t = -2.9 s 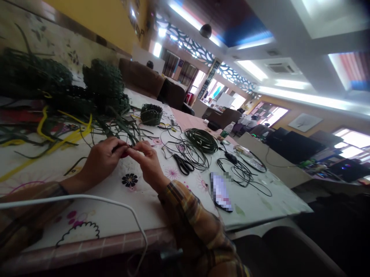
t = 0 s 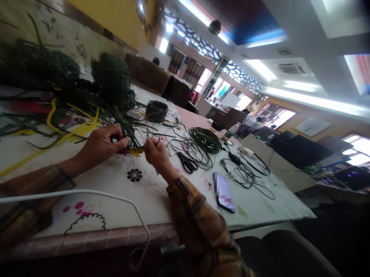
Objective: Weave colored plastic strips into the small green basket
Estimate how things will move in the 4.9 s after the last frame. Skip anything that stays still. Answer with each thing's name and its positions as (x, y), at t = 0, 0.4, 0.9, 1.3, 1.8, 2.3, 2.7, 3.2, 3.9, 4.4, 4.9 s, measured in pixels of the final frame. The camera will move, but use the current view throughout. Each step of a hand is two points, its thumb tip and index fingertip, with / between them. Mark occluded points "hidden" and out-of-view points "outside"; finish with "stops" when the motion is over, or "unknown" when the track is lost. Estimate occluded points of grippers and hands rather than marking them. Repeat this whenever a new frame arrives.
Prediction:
unfinished green basket with yellow and red strips: (131, 144) (133, 142) (132, 142) (132, 141) (125, 134) (134, 142) (134, 142) (128, 138) stops
left hand: (129, 138)/(120, 143) (131, 140)/(130, 142) (131, 144)/(127, 142) (132, 144)/(129, 144) (123, 131)/(121, 134) (137, 151)/(138, 153) (134, 144)/(131, 149) (124, 134)/(122, 139) (132, 139)/(129, 144) (129, 137)/(127, 143) (126, 132)/(125, 139)

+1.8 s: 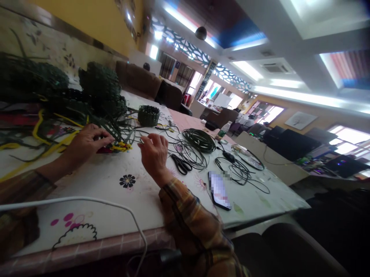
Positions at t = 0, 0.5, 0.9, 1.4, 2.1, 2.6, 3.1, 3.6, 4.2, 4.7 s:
unfinished green basket with yellow and red strips: (116, 141) (125, 148) (124, 148) (118, 144) (122, 146) (119, 145) (120, 146) (122, 148) (124, 151) (121, 148)
left hand: (113, 138)/(111, 141) (129, 157)/(130, 158) (125, 150)/(122, 155) (114, 141)/(113, 146) (123, 145)/(120, 151) (119, 143)/(118, 149) (116, 139)/(116, 146) (121, 145)/(118, 151) (128, 150)/(124, 157) (121, 143)/(117, 147)
right hand: (138, 144)/(138, 145) (128, 150)/(129, 155) (129, 144)/(134, 149) (152, 133)/(140, 144) (126, 150)/(123, 157) (131, 145)/(131, 148) (118, 156)/(124, 169) (131, 149)/(131, 148) (129, 154)/(125, 149) (133, 155)/(136, 158)

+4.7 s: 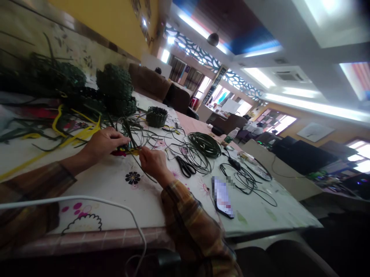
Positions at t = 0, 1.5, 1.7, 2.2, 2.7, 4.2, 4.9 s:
unfinished green basket with yellow and red strips: (129, 145) (129, 149) (129, 151) (143, 148) (146, 148) (145, 145) (148, 143)
right hand: (140, 154)/(142, 157) (140, 149)/(144, 164) (138, 150)/(140, 163) (164, 139)/(169, 149) (165, 141)/(170, 147) (169, 140)/(173, 147) unknown

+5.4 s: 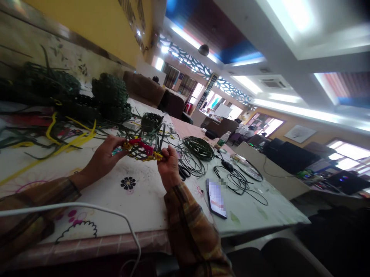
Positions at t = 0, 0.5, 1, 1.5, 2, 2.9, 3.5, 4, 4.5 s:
unfinished green basket with yellow and red strips: (143, 148) (144, 150) (139, 150) (141, 151) (142, 151) (144, 152) (141, 152) (136, 155) (138, 154)
left hand: (127, 149)/(126, 143) (132, 155)/(125, 142) (126, 144)/(120, 146) (123, 147)/(119, 150) unknown
right hand: (167, 143)/(171, 153) (168, 143)/(170, 154) (162, 145)/(164, 153) (164, 143)/(166, 154) (164, 145)/(164, 157) (167, 144)/(167, 156) (163, 146)/(163, 157) (152, 150)/(155, 163) (157, 147)/(159, 159)

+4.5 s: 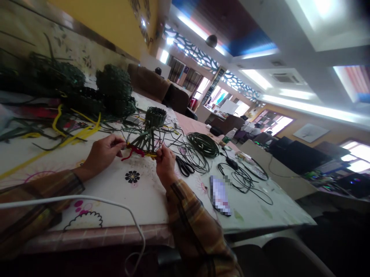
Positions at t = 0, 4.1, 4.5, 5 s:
unfinished green basket with yellow and red strips: (142, 148) (141, 161) (139, 160) (143, 158)
left hand: (127, 145)/(124, 144) (125, 168)/(124, 168) (124, 167)/(123, 167) (127, 161)/(127, 162)
right hand: (161, 142)/(164, 154) (158, 158)/(164, 171) (156, 158)/(163, 172) (163, 153)/(167, 166)

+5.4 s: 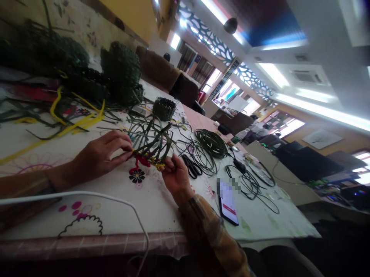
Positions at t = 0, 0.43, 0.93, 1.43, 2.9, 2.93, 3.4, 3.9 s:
unfinished green basket with yellow and red strips: (149, 153) (148, 149) (144, 150) (145, 152) (140, 161) stops
left hand: (130, 150)/(129, 150) (133, 146)/(128, 141) (131, 143)/(126, 139) (125, 143)/(123, 145) unknown
right hand: (171, 151)/(175, 164) (171, 154)/(174, 163) (164, 152)/(169, 165) (166, 152)/(169, 167) (158, 164)/(165, 180) (157, 164)/(164, 180) (155, 166)/(160, 181) (157, 164)/(166, 179)

